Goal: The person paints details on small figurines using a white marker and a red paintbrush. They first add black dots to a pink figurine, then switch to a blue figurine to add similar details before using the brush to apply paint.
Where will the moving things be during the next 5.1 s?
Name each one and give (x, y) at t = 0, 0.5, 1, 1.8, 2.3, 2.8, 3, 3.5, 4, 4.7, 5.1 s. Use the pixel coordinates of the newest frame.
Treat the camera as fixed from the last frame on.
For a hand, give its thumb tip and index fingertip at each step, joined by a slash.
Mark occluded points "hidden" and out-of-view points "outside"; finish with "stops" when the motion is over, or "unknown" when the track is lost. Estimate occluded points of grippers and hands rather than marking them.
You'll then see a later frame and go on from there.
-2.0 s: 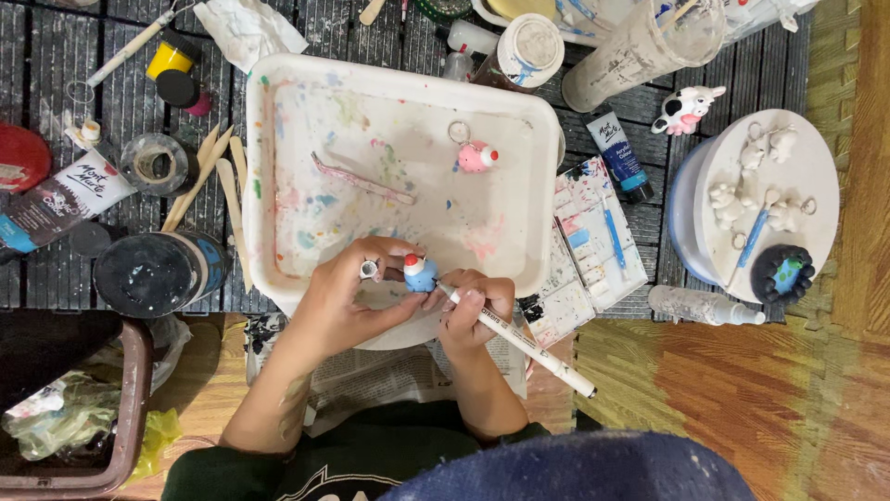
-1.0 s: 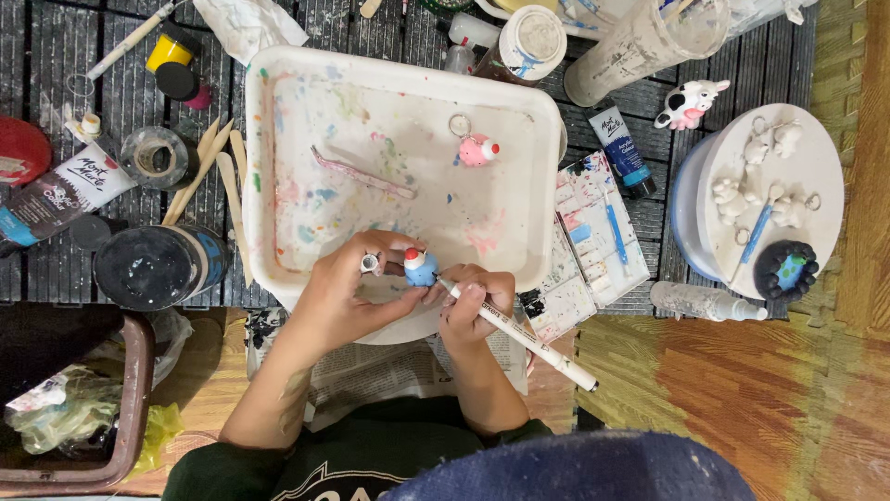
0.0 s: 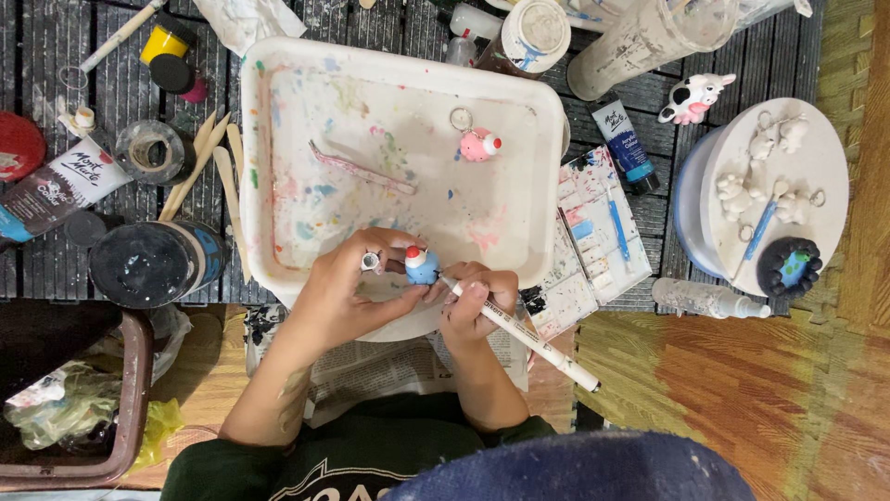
white marker: (519, 333) (520, 333) (520, 333) (520, 333) (518, 333) (509, 346) (506, 344) (502, 344) (502, 344) (496, 353) (503, 346)
right hand: (474, 285)/(474, 279) (478, 288)/(478, 282) (478, 288)/(476, 282) (476, 289)/(476, 281) (493, 290)/(489, 279) (471, 300)/(468, 287) (465, 298)/(465, 286) (463, 291)/(460, 285) (460, 291)/(460, 284) (456, 294)/(460, 289) (465, 295)/(467, 286)

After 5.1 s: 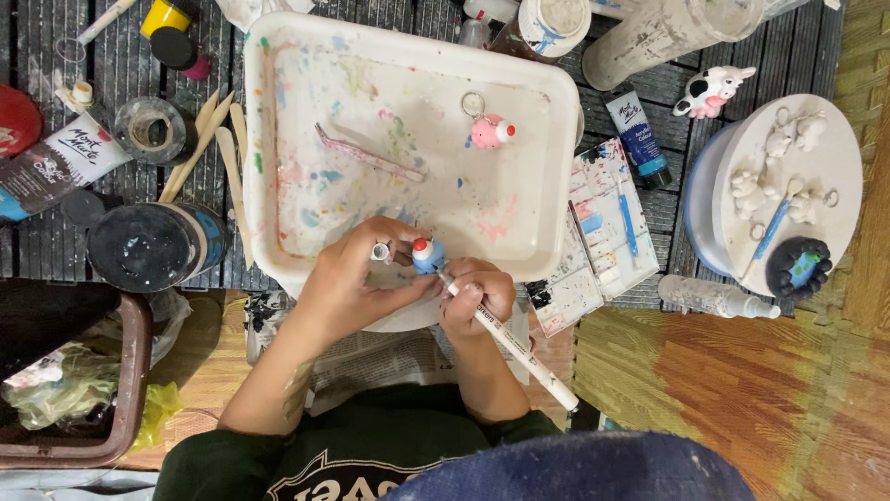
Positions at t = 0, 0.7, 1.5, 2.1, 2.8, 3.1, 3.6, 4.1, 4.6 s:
white marker: (508, 340) (505, 340) (505, 340) (505, 341) (506, 341) (506, 340) (506, 341) (529, 331) (521, 320)
left hand: (431, 279)/(404, 236) (429, 280)/(404, 237) (430, 281)/(403, 238) (430, 281)/(401, 237) (431, 282)/(406, 240) (431, 282)/(403, 238) (431, 281)/(402, 239) (428, 282)/(401, 242) (423, 276)/(382, 247)
right hand: (471, 286)/(473, 277) (466, 283)/(469, 276) (468, 282)/(469, 276) (466, 285)/(466, 277) (468, 285)/(467, 278) (468, 286)/(468, 278) (469, 285)/(469, 276) (509, 286)/(497, 279) (498, 272)/(489, 267)

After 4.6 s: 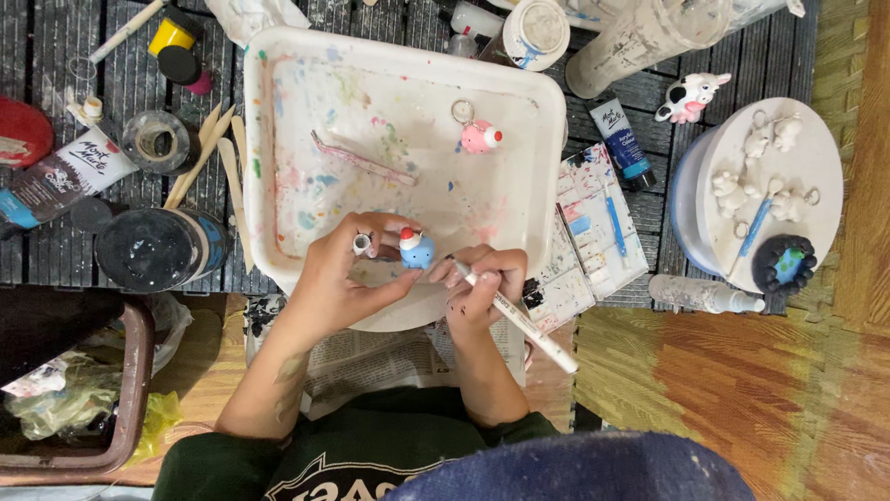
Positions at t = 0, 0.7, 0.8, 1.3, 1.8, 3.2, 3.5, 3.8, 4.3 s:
blue figurine keychain with red and white hat: (416, 249) (419, 255) (419, 255) (418, 256) (418, 255) (420, 255) (420, 254) (419, 251) (398, 242)
white marker: (515, 315) (519, 318) (519, 318) (517, 318) (517, 319) (517, 317) (522, 320) (507, 316) (523, 288)
white marker cap: (362, 244) (365, 244) (366, 244) (366, 245) (365, 244) (366, 245) (367, 246) (363, 247) (339, 236)
right hand: (491, 268)/(482, 264) (478, 272)/(472, 271) (478, 272)/(473, 271) (477, 270)/(473, 270) (477, 272)/(472, 271) (479, 271)/(473, 271) (494, 272)/(484, 270) (494, 266)/(492, 261) (506, 236)/(495, 241)

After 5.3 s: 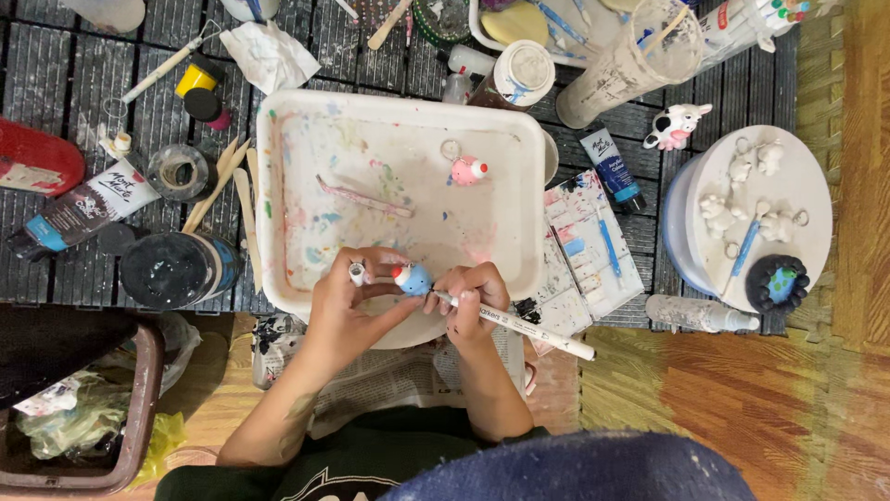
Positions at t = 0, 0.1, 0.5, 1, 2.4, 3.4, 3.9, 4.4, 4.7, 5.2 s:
blue figurine keychain with red and white hat: (412, 280) (413, 278) (416, 275) (416, 272) (418, 272) (417, 271) (418, 271) (410, 272) (407, 270) (436, 296)
white marker: (515, 324) (517, 325) (518, 323) (517, 326) (519, 326) (517, 325) (518, 325) (529, 314) (534, 318) (582, 356)
white marker cap: (356, 271) (357, 273) (361, 276) (362, 278) (363, 278) (363, 276) (364, 276) (358, 272) (383, 257) (414, 271)
left hand: (414, 299)/(381, 266) (416, 298)/(379, 273) (419, 300)/(380, 275) (422, 299)/(381, 275) (421, 298)/(379, 280) (423, 297)/(385, 270) (422, 296)/(382, 274) (415, 292)/(380, 270) (408, 278)/(396, 245) (426, 291)/(424, 263)
right hand: (470, 288)/(462, 290) (470, 286)/(463, 290) (463, 282)/(464, 289) (461, 284)/(461, 290) (467, 285)/(464, 291) (464, 280)/(463, 288) (463, 279)/(463, 288) (520, 269)/(503, 271) (526, 267)/(510, 270) (549, 299)/(544, 307)

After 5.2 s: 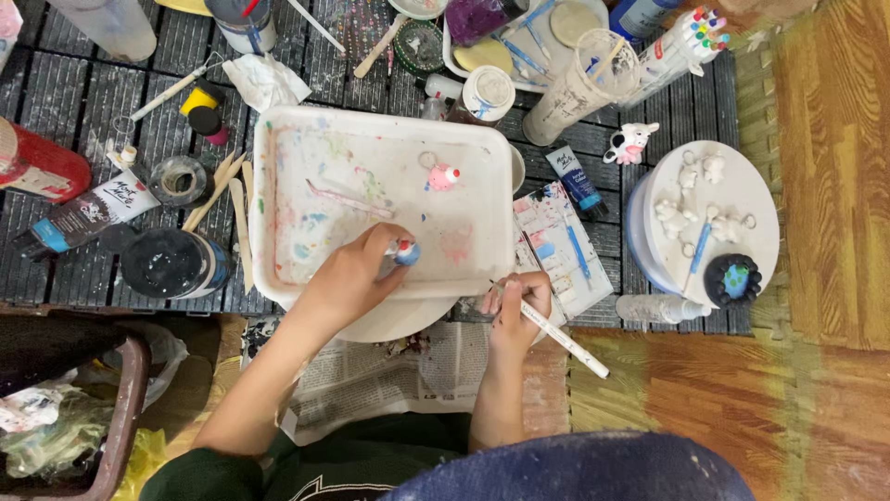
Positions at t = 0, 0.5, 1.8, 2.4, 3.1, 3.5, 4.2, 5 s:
white marker: (551, 330) (560, 353) (502, 385) (409, 416) (411, 397) (420, 357) (448, 334) (621, 195)
white marker cap: (391, 249) hidden (429, 395) (353, 436) (369, 410) (361, 381) (395, 348) hidden
left hand: (403, 269)/(399, 240) (412, 274)/(419, 248) (433, 410)/(436, 385) (383, 437)/(399, 420) (378, 384)/(405, 409) (391, 363)/(401, 357) (377, 354)/(379, 340) (377, 305)/(374, 296)
right hand: (516, 279)/(513, 287) (517, 298)/(521, 300) (476, 357)/(455, 364) (453, 387)/(444, 387) (469, 365)/(462, 381) (470, 315)/(465, 336) (502, 336)/(503, 330) (644, 219)/(658, 214)

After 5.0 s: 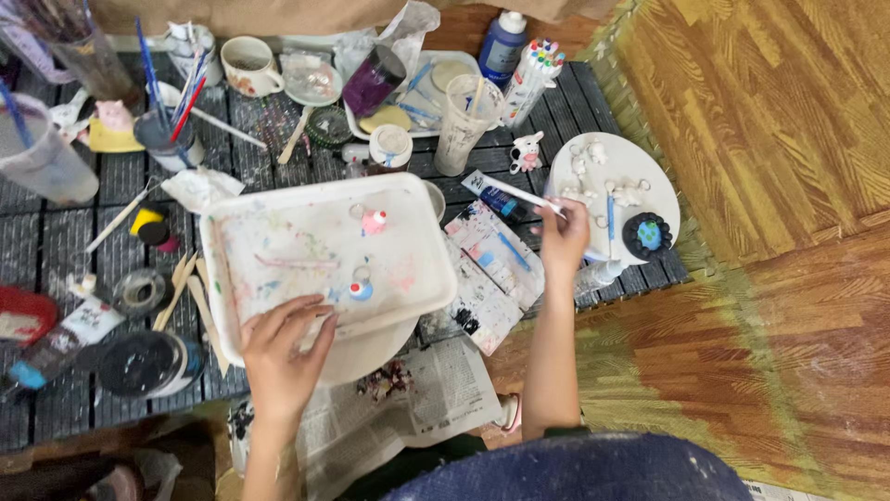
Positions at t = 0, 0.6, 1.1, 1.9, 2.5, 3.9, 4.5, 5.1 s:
blue figurine keychain with red and white hat: (360, 289) (360, 289) (360, 289) (371, 280) (385, 276) (297, 297) stops
white marker: (521, 195) (471, 168) stops
red paintbrush: (188, 109) (188, 109) (188, 109) (188, 109) (188, 109) (188, 109) (216, 81) (223, 77)
left hand: (330, 321)/(325, 312) (341, 290)/(339, 281) (315, 289)/(319, 282) (322, 286)/(324, 274) (378, 294)/(361, 253) (292, 312)/(270, 289) (295, 311)/(270, 286) (294, 307)/(270, 281)
right hand: (547, 208)/(556, 201) (511, 201)/(527, 181) (422, 251)/(420, 236) (387, 285)/(360, 265) (393, 287)/(377, 258) (253, 144)/(251, 124) (224, 67)/(223, 71) (232, 62)/(236, 66)

